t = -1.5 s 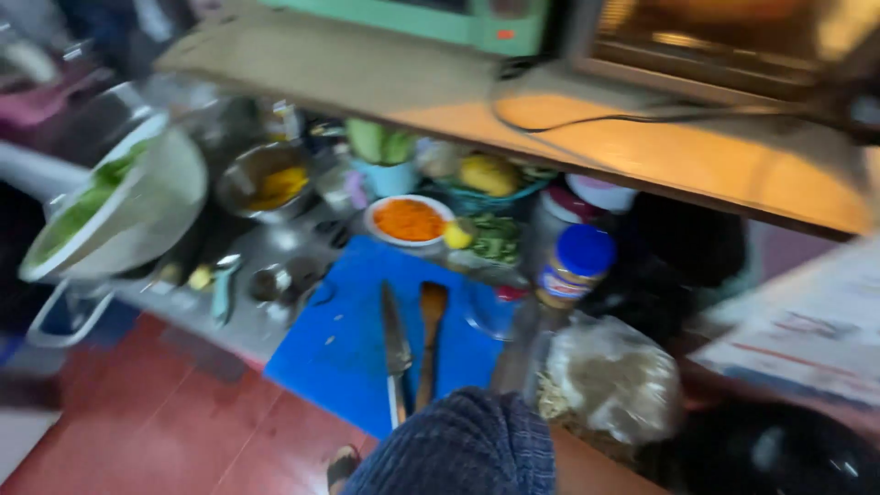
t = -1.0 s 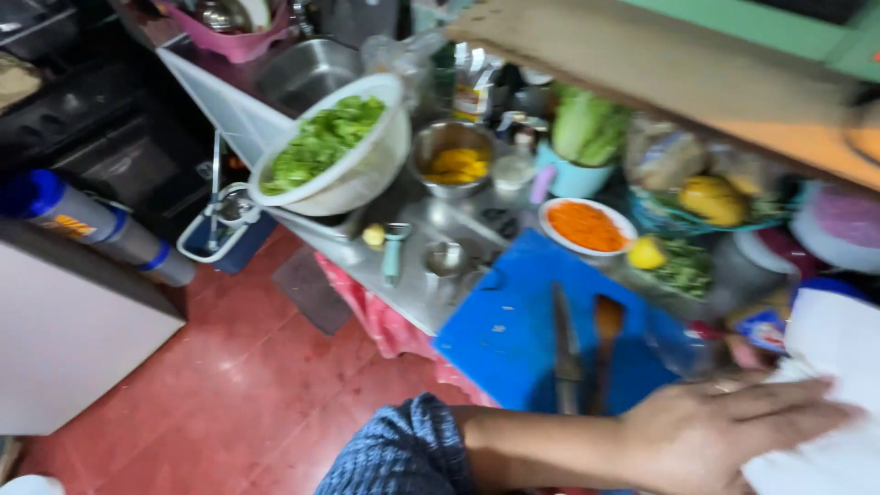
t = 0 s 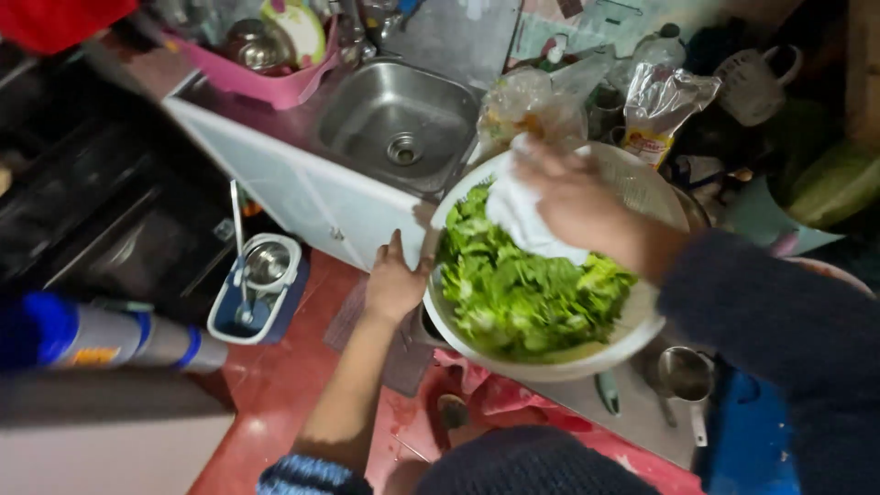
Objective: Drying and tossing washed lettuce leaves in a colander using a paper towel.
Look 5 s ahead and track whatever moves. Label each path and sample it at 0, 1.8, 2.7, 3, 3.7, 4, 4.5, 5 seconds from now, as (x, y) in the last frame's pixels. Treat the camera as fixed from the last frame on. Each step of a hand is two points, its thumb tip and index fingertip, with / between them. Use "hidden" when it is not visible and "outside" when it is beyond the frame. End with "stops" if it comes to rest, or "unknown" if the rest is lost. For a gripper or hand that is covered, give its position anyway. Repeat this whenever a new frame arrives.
white paper towel: (533, 203) (528, 233) (516, 170) (504, 149) (502, 156) (569, 182) (496, 152) (541, 189)
white plastic colander: (557, 261) (537, 253) (536, 244) (538, 241) (537, 229) (539, 230) (538, 223) (540, 219)
chopped green lettuce leaves: (529, 282) (529, 282) (528, 247) (524, 205) (525, 216) (528, 221) (530, 206) (530, 223)
left hand: (428, 260)/(398, 235) (428, 207)/(430, 213) (430, 195)/(434, 205) (431, 197)/(438, 207) (433, 188)/(439, 199) stops
right hand: (552, 203)/(518, 168) (497, 212)/(535, 218) (488, 170)/(514, 152) (470, 152)/(497, 135) (483, 169)/(491, 158) (537, 176)/(566, 170) (476, 145)/(499, 143) (507, 214)/(526, 180)

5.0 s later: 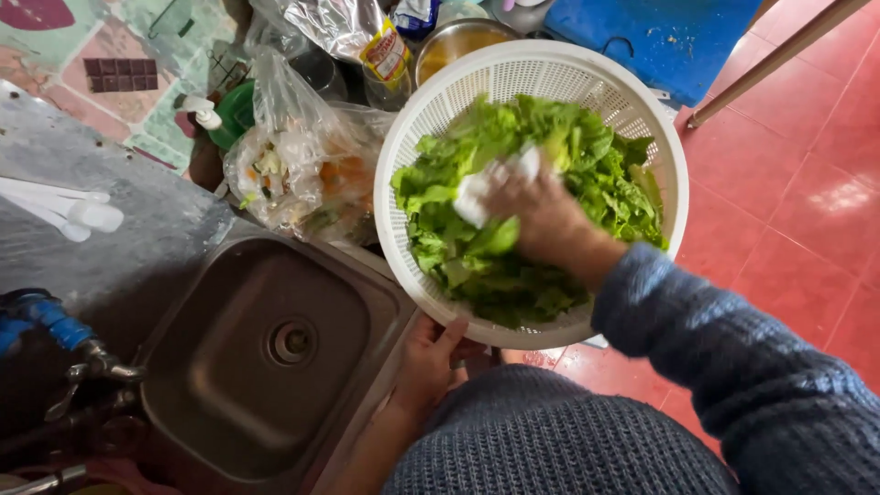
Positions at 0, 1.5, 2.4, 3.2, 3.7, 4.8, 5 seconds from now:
white paper towel: (491, 186) (553, 186) (470, 174) (562, 113) (522, 248) (449, 240) (465, 208)
left hand: (464, 317)/(466, 309) (462, 310)/(446, 306) (835, 417)/(789, 403) (674, 486)/(688, 463) (446, 287)/(400, 258) (426, 280)/(412, 281) (417, 285)/(406, 286)
right hand: (516, 230)/(471, 200) (567, 157)/(547, 176) (483, 173)/(492, 201) (581, 86)/(550, 101) (520, 272)/(506, 239) (468, 266)/(447, 229) (488, 232)/(475, 212)

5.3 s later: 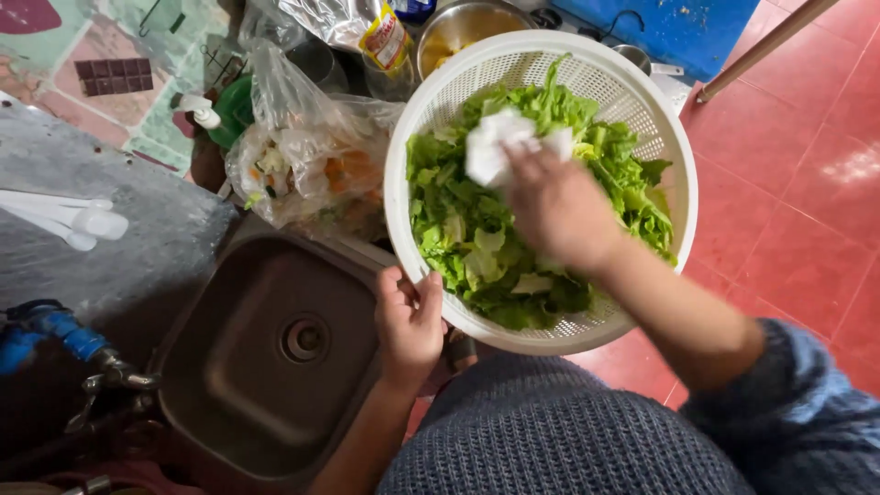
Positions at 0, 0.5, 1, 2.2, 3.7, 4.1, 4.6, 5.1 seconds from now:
white paper towel: (506, 147) (516, 122) (491, 168) (550, 194) (457, 204) (594, 104) (516, 76) (528, 79)
white plastic colander: (542, 193) (545, 190) (538, 185) (539, 188) (535, 187) (530, 185) stops
chopped green lettuce leaves: (536, 206) (538, 193) (540, 182) (537, 188) (542, 188) (526, 196) (510, 201) (515, 205)
left hand: (433, 277)/(417, 276) (434, 272)/(420, 272) (430, 273)/(417, 275) (464, 248)/(404, 205) (413, 244)/(379, 210) (409, 245)/(376, 208) (401, 247)/(366, 213) (403, 247)/(368, 211)
right hand: (496, 195)/(488, 156) (497, 166)/(497, 115) (501, 199)/(483, 174) (539, 253)/(527, 207) (480, 214)/(445, 203) (601, 138)/(586, 105) (552, 118)/(510, 90) (519, 118)/(502, 95)

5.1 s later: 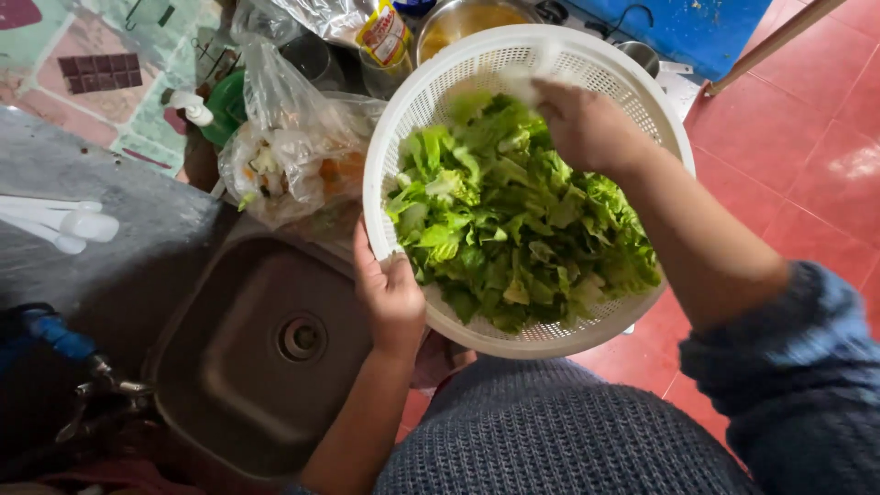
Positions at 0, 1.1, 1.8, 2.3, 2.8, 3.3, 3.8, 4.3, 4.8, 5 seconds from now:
white paper towel: (529, 83) (555, 149) (564, 169) (506, 203) (451, 235) (433, 247) (473, 177) (478, 206) (507, 256) (507, 213)
white plastic colander: (528, 191) (516, 186) (518, 186) (520, 186) (520, 184) (523, 184) (528, 184) (528, 185) (522, 181) (514, 179)
chopped green lettuce leaves: (514, 212) (511, 214) (508, 199) (513, 186) (521, 169) (522, 164) (525, 176) (518, 181) (519, 163) (509, 169)
left hand: (398, 256)/(362, 219) (394, 253)/(357, 213) (392, 251)/(357, 209) (391, 250)/(360, 207) (391, 251)/(360, 209) (391, 252)/(360, 209) (397, 251)/(364, 208) (392, 254)/(360, 212) (386, 246)/(357, 203) (383, 245)/(349, 199)
right hand: (520, 123)/(503, 98) (564, 211)/(533, 181) (572, 191)/(556, 183) (557, 197)/(531, 191) (460, 250)/(444, 235) (476, 248)/(449, 236) (483, 184)/(462, 167) (494, 210)/(457, 185) (541, 252)/(503, 250) (523, 216)/(490, 203)

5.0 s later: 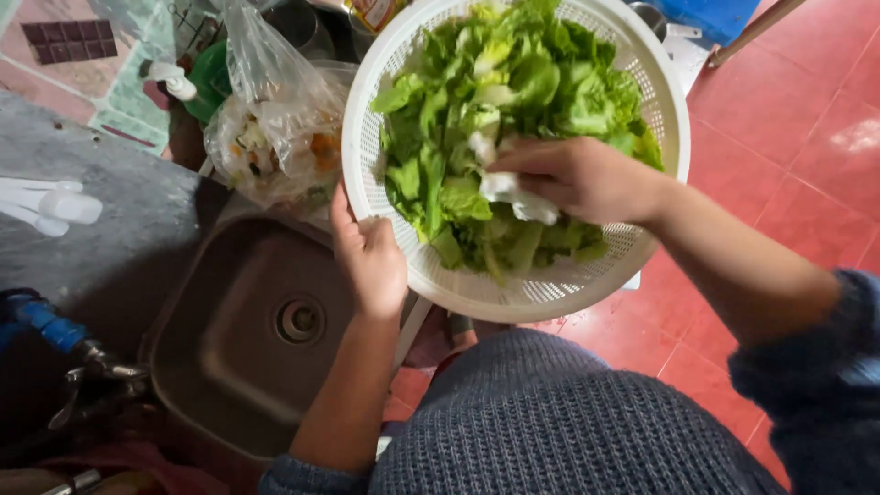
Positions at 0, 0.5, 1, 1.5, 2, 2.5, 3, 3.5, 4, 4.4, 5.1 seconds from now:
white paper towel: (509, 184) (591, 147) (606, 109) (531, 165) (487, 172) (520, 145) (509, 109) (597, 138) (538, 107) (594, 69) (592, 61)
white plastic colander: (516, 148) (524, 155) (516, 154) (526, 154) (525, 152) (521, 153) (523, 153) (540, 152) (540, 152) (512, 158) (525, 160)
chopped green lettuce leaves: (512, 135) (503, 141) (507, 159) (507, 167) (499, 171) (502, 173) (507, 179) (521, 180) (521, 180) (517, 188) (534, 182)
left hand: (379, 219)/(342, 171) (397, 225)/(359, 182) (388, 226)/(353, 183) (391, 226)/(357, 186) (386, 227)/(354, 186) (384, 228)/(351, 186) (386, 224)/(351, 183) (540, 192)/(503, 108) (542, 91)/(524, 94) (577, 77)/(581, 70) (583, 84)/(576, 94)
right hand: (526, 187)/(491, 173) (592, 193)/(587, 185) (607, 120)/(597, 100) (566, 168)/(529, 147) (523, 159)/(487, 140) (544, 161)/(502, 144) (531, 123)/(503, 116) (640, 124)/(579, 120) (680, 180)/(624, 162) (684, 162)/(684, 144) (697, 155)/(701, 134)

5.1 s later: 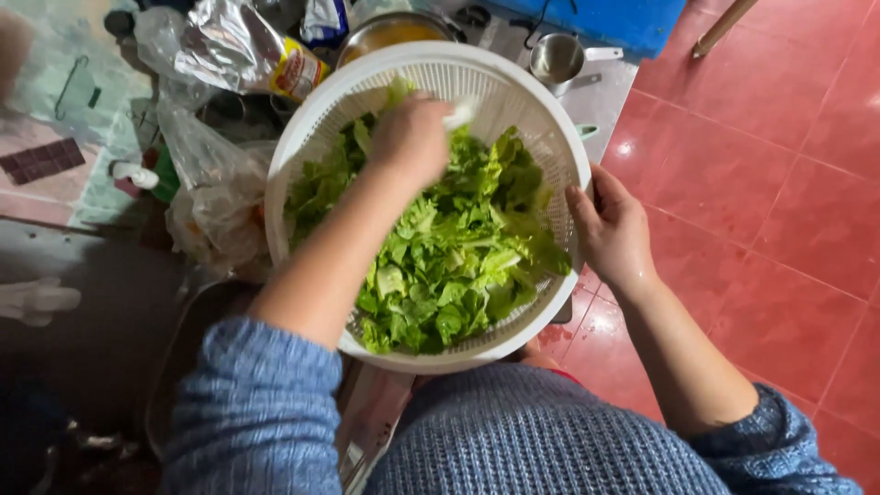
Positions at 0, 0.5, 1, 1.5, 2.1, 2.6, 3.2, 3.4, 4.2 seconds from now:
white paper towel: (458, 114) (474, 157) (451, 182) (460, 207) (481, 200) (464, 214) (455, 200) (473, 285) (451, 177)
chopped green lettuce leaves: (432, 228) (416, 223) (411, 219) (407, 207) (404, 204) (403, 203) (409, 205) (408, 187) (412, 203)
left hand: (450, 137)/(456, 144) (462, 156)/(465, 170) (433, 190)/(433, 193) (449, 213)/(449, 217) (476, 219)/(471, 218) (456, 227)/(464, 216) (426, 217)/(468, 207) (472, 293)/(479, 290) (434, 200)/(458, 186)

